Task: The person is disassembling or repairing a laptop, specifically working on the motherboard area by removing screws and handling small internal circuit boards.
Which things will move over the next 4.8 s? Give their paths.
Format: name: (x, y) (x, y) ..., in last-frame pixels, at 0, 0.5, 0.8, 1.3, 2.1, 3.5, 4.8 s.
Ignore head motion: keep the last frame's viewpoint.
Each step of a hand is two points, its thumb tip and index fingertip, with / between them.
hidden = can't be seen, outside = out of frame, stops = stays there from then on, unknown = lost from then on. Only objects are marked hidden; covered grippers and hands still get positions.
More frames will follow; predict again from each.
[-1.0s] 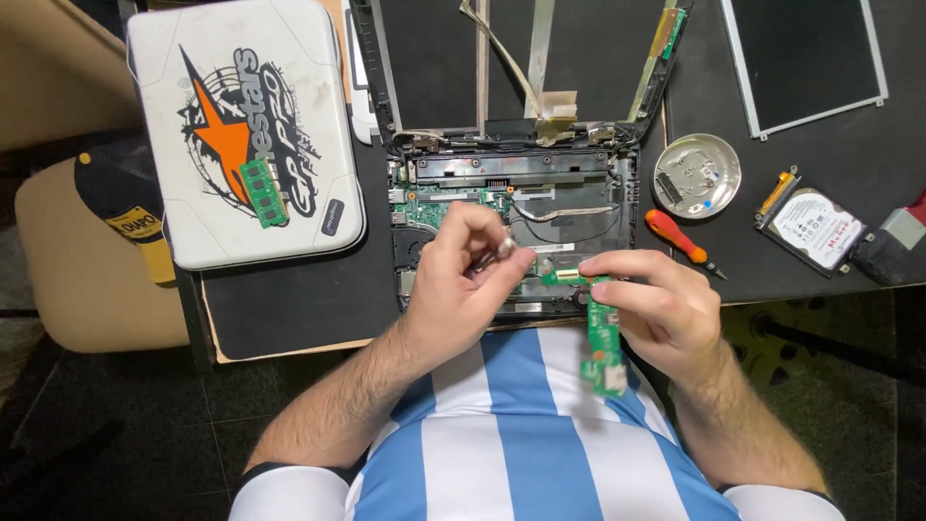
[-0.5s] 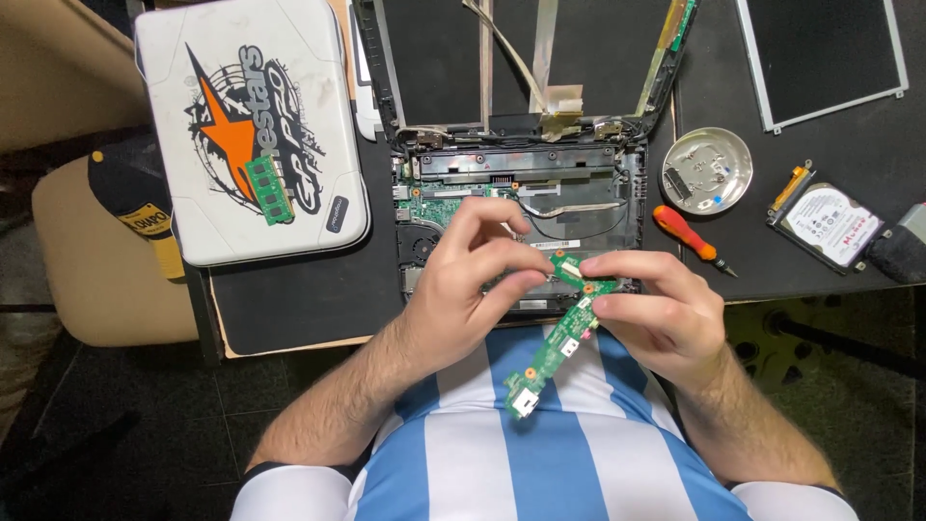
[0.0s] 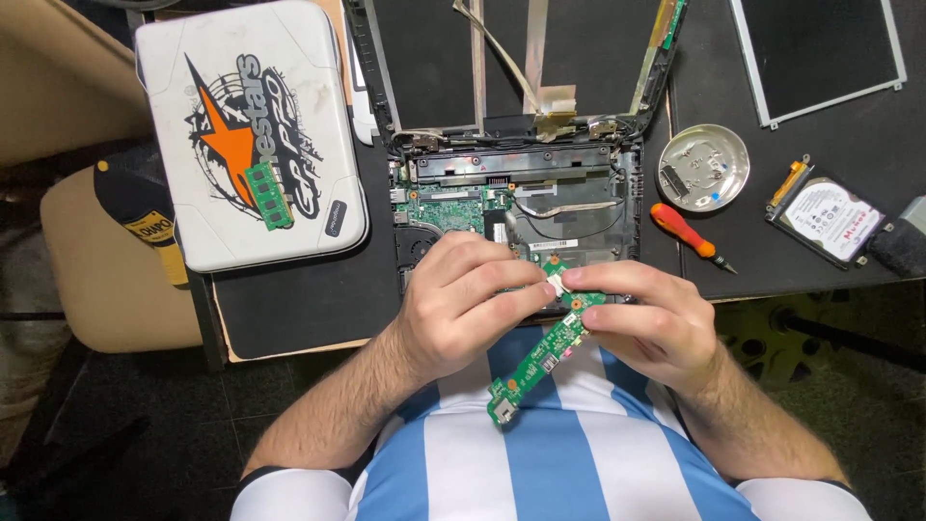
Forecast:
green L-shaped circuit board: (551, 343) (546, 344) (545, 344) (543, 351) (542, 347) (577, 311) (584, 306)
left hand: (542, 291)/(552, 294) (553, 303)/(555, 303) (559, 304)/(557, 305) (551, 311)/(550, 310) (549, 313)/(549, 313) (541, 294)/(544, 298) (543, 293)/(547, 296)
right hand: (576, 322)/(576, 317) (577, 330)/(577, 327) (577, 329)/(575, 329) (575, 336)/(574, 337) (571, 333)/(570, 337) (567, 295)/(563, 291) (568, 292)/(570, 276)

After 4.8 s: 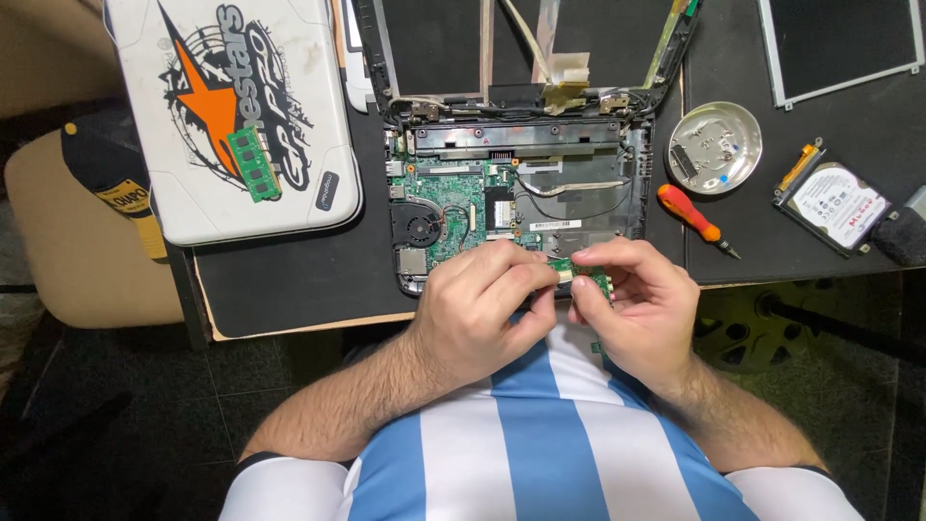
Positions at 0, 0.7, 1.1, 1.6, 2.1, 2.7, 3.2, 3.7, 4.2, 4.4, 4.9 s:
green L-shaped circuit board: (590, 289) (591, 289) (592, 289) (599, 292) (605, 323) (619, 243) (644, 232) (555, 265) (541, 226) (585, 220) (589, 198)
left hand: (549, 275)/(554, 278) (557, 272)/(554, 273) (551, 271)/(552, 275) (563, 282)/(567, 269) (565, 275)/(575, 268) (564, 307)/(580, 254) (495, 271)/(512, 248) (555, 339)/(560, 309) (528, 294)/(525, 269) (563, 288)/(563, 264) (557, 256)/(563, 234)
right hand: (573, 274)/(576, 258) (576, 273)/(580, 259) (574, 273)/(577, 255) (584, 267)/(588, 246) (592, 268)/(580, 243) (605, 281)/(602, 295) (626, 279)/(617, 295) (557, 314)/(558, 331) (712, 241)/(701, 254) (669, 260)/(663, 258) (603, 261)/(605, 242)

